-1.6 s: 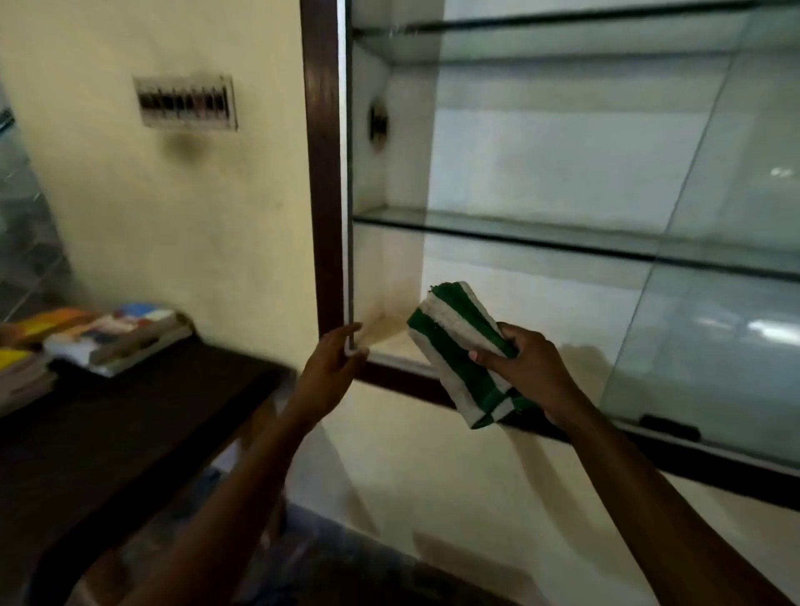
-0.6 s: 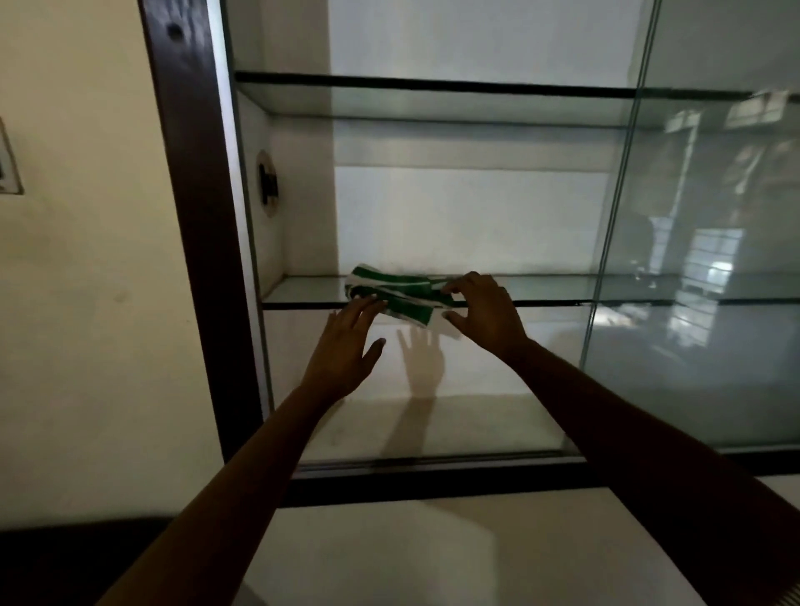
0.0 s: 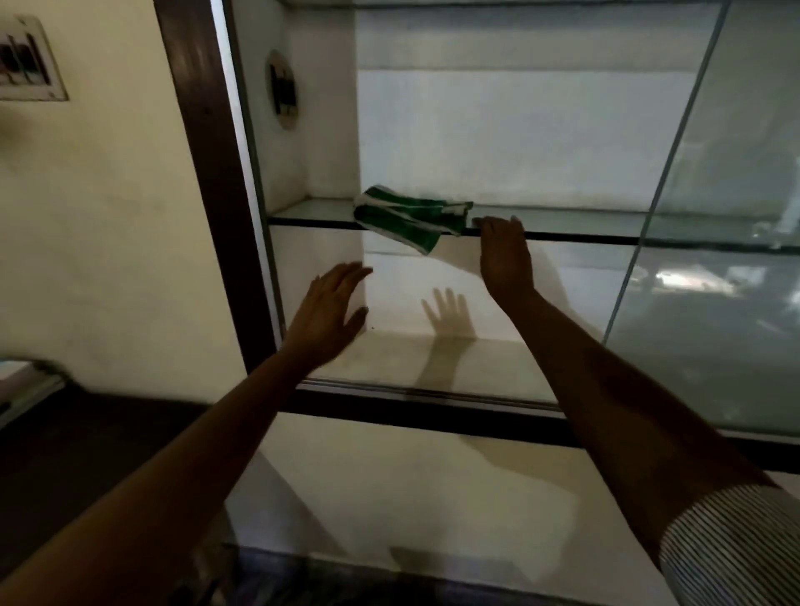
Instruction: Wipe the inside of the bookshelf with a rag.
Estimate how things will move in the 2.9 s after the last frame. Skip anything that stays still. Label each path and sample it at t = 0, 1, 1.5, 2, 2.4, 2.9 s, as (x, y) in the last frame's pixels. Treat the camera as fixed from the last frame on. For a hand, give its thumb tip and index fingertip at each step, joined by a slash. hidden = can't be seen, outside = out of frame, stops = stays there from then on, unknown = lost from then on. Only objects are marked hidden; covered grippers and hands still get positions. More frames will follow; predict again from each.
green and white striped rag: (410, 219) (410, 219) (410, 219) (410, 219) (410, 219) (403, 236)
left hand: (365, 307)/(365, 268) (338, 239)/(341, 219) (332, 228)/(348, 220) (329, 257)/(349, 228) (354, 231)/(347, 233) (317, 133)/(327, 150)
right hand: (502, 264)/(486, 247) (479, 244)/(479, 231) (492, 251)/(477, 231) (499, 281)/(482, 251) (482, 206)/(477, 202) (393, 260)/(374, 230)

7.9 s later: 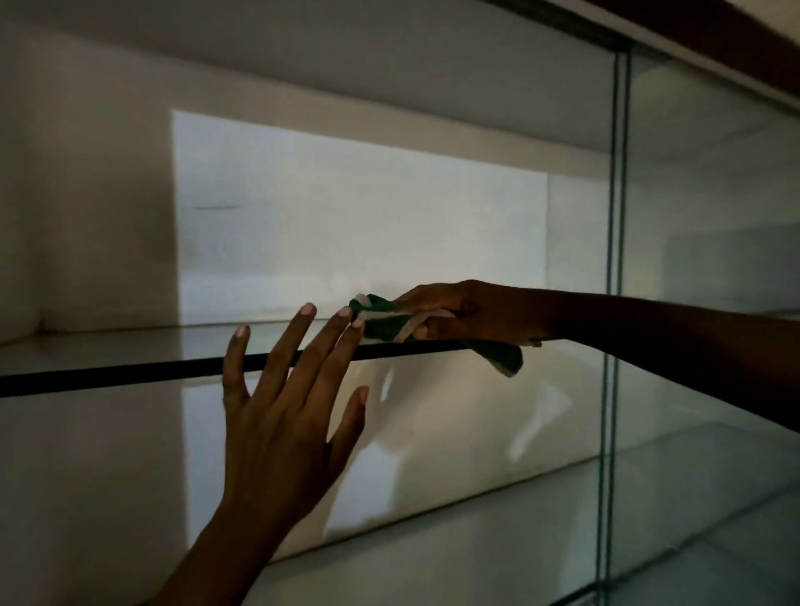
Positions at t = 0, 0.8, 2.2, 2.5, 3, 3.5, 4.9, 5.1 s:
green and white striped rag: (406, 325) (530, 299) (471, 341) (535, 432) (561, 450) (567, 488) (455, 528) (402, 550)
left hand: (362, 371)/(352, 310) (459, 371)/(470, 314) (402, 444)/(411, 374) (425, 548)/(424, 475) outside/(448, 556) outside/(453, 561) outside/(310, 572) outside/(235, 604)
right hand: (417, 333)/(387, 316) (528, 293)/(543, 295) (459, 345)/(441, 307) (529, 432)/(517, 383) (547, 464)/(549, 445) (537, 491)/(539, 468) (413, 527)/(426, 504) (350, 555)/(358, 526)

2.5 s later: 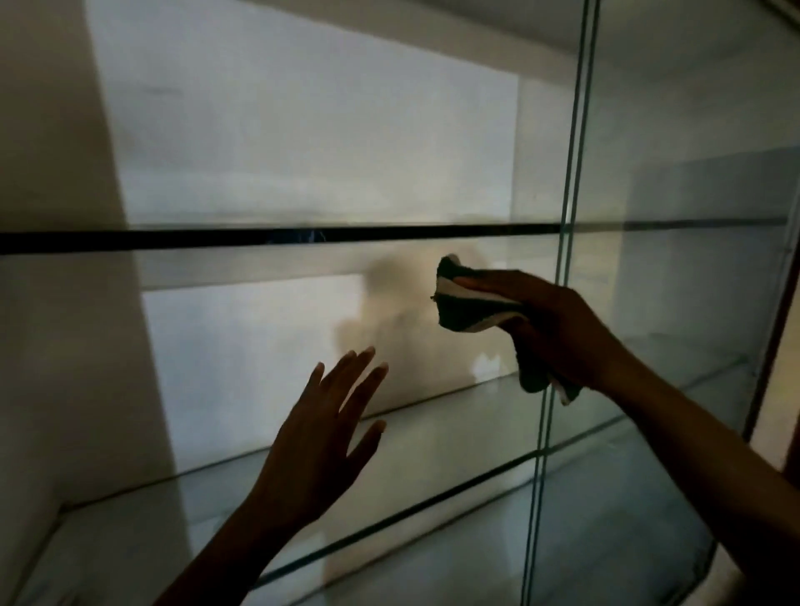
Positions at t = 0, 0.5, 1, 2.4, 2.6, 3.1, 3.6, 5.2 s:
green and white striped rag: (488, 312) (515, 352) (519, 385) (418, 418) (370, 436) (192, 529) (106, 496) hidden
left hand: (387, 416)/(386, 360) (397, 485)/(410, 435) (390, 474)/(414, 438) (284, 509)/(284, 450) (224, 537)/(215, 475) outside outside unknown
right hand: (482, 313)/(473, 268) (502, 363)/(506, 348) (493, 389)/(496, 371) (381, 419)/(393, 401) (323, 442)/(329, 420) (120, 582)/(95, 538) (84, 517)/(59, 508) unknown

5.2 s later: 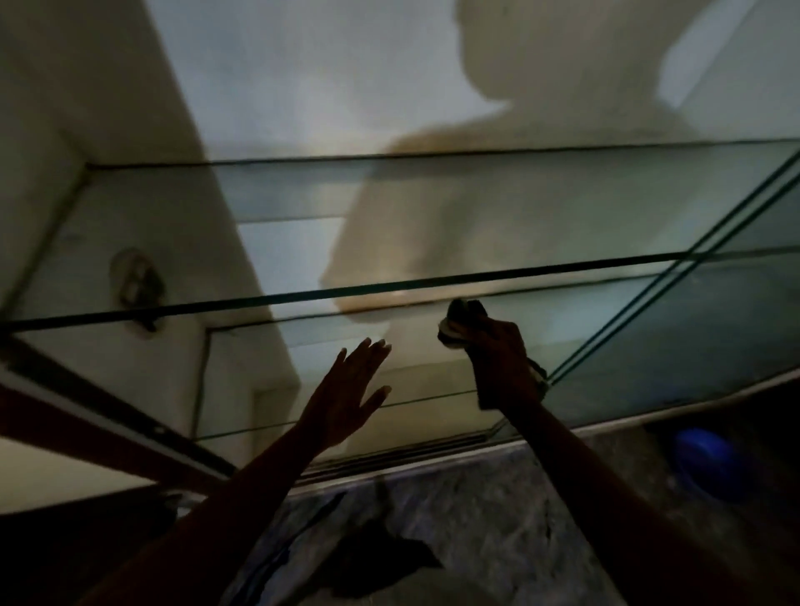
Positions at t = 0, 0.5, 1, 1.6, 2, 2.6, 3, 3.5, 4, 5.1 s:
green and white striped rag: hidden hidden (571, 318) (444, 350) (431, 329) (354, 342) (271, 352) (246, 331) (260, 401) (290, 457)

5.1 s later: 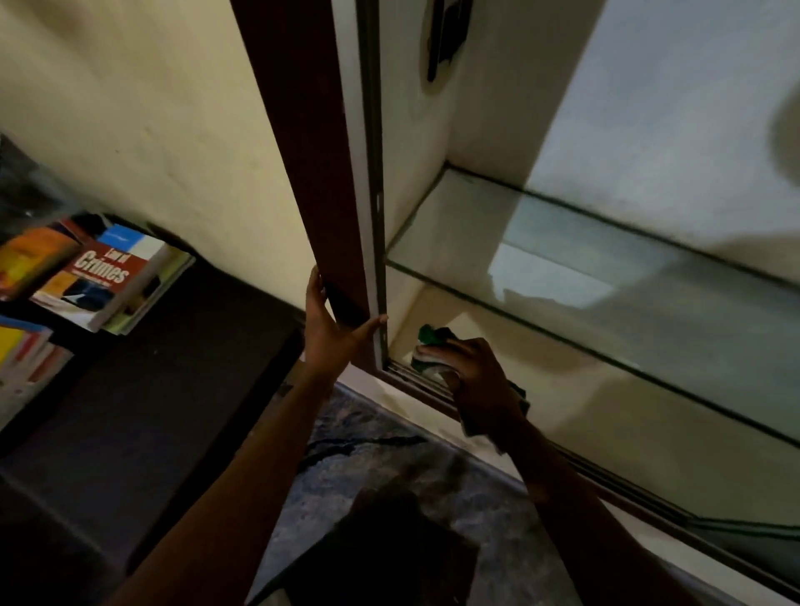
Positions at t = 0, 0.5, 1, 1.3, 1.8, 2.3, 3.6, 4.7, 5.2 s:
green and white striped rag: (448, 356) (422, 439) outside outside (580, 521) (729, 464) (570, 398) hidden hidden
left hand: (386, 319)/(321, 264) (378, 363)/(351, 321) unknown
right hand: (439, 366)/(418, 347) (428, 383)/(413, 367) (423, 531)/(407, 513) (441, 517)/(431, 486) (596, 441)/(598, 418) (748, 434)/(761, 420) (580, 373)/(583, 358) unknown

